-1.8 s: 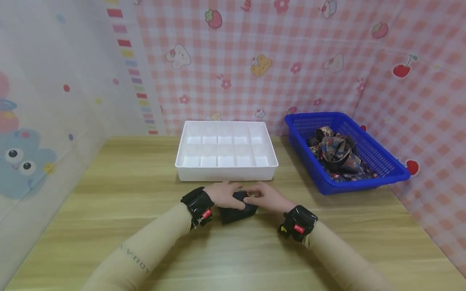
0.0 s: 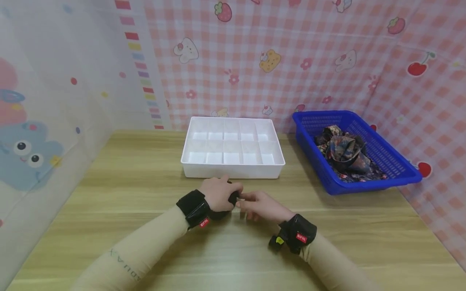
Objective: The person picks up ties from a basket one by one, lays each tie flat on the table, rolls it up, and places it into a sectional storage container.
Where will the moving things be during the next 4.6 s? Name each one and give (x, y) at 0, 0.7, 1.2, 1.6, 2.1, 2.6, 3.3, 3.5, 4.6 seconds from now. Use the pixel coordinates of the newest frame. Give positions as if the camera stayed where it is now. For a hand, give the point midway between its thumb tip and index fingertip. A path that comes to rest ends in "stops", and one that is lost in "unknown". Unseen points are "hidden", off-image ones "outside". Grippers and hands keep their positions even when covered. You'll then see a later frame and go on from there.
rolled black tie: (231, 200) (209, 181) (198, 151) (197, 154) (201, 152) (194, 154) stops
blue and orange patterned tie: (347, 151) (347, 151) (347, 151) (347, 151) (347, 151) (347, 151) (347, 151) (346, 151) (345, 129)
left hand: (235, 197) (219, 170) (204, 140) (203, 144) (208, 150) (188, 141) (168, 161) stops
right hand: (234, 199) (238, 201) (238, 201) (239, 201) (239, 201) (240, 201) (304, 136) (337, 133) (355, 96)

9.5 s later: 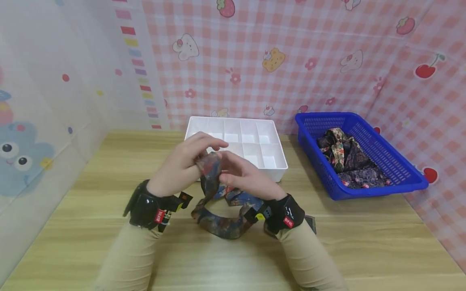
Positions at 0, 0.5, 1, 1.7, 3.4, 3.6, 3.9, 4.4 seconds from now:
blue and orange patterned tie: (218, 206) (213, 182) (202, 180) (231, 201) (248, 221) (245, 221) (249, 221) (240, 223)
left hand: (217, 149) (186, 137) (117, 126) (124, 196) (117, 222) (117, 223) (124, 213) (124, 203)
right hand: (216, 164) (209, 198) (287, 225) (329, 185) (385, 224) unknown

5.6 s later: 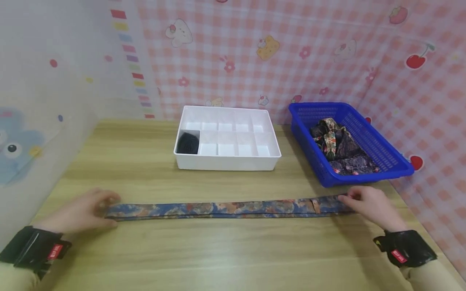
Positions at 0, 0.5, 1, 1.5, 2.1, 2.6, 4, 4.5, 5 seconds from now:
blue and orange patterned tie: (233, 209) (262, 210) (277, 210) (279, 209) (280, 209) (285, 210) (289, 209) (295, 208) (287, 208)
left hand: (124, 210) (119, 200) (156, 195) (153, 207) (155, 205) (178, 199) (188, 198) (194, 210) (188, 208)

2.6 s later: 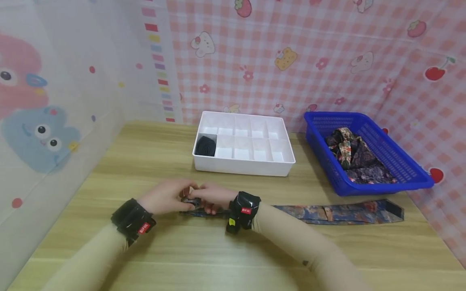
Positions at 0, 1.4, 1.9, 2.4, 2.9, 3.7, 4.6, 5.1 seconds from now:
blue and orange patterned tie: (299, 213) (303, 213) (308, 212) (300, 212) (309, 214) (307, 212) stops
left hand: (196, 197) (205, 196) (210, 209) (204, 206) (223, 199) (226, 206) (231, 198) (236, 209)
right hand: (193, 198) (203, 200) (218, 201) (212, 204) (224, 203) (229, 207) (228, 210) (239, 200)

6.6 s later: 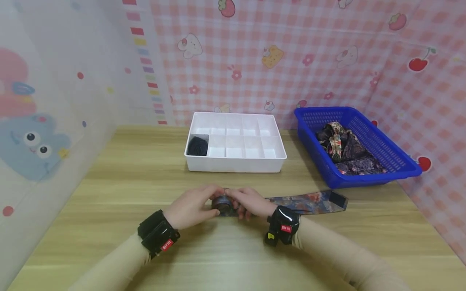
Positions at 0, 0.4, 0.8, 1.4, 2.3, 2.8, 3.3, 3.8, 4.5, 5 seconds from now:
blue and orange patterned tie: (280, 202) (237, 204) (234, 203) (218, 202) (244, 202) (249, 205) (246, 206) (227, 205) (236, 202) (248, 202)
left hand: (222, 200) (227, 205) (228, 207) (216, 209) (243, 210) (253, 196) (249, 197) (224, 198) (234, 184) (241, 199)
right hand: (230, 197) (239, 200) (236, 200) (226, 201) (246, 198) (246, 198) (246, 201) (231, 202) (240, 194) (249, 196)

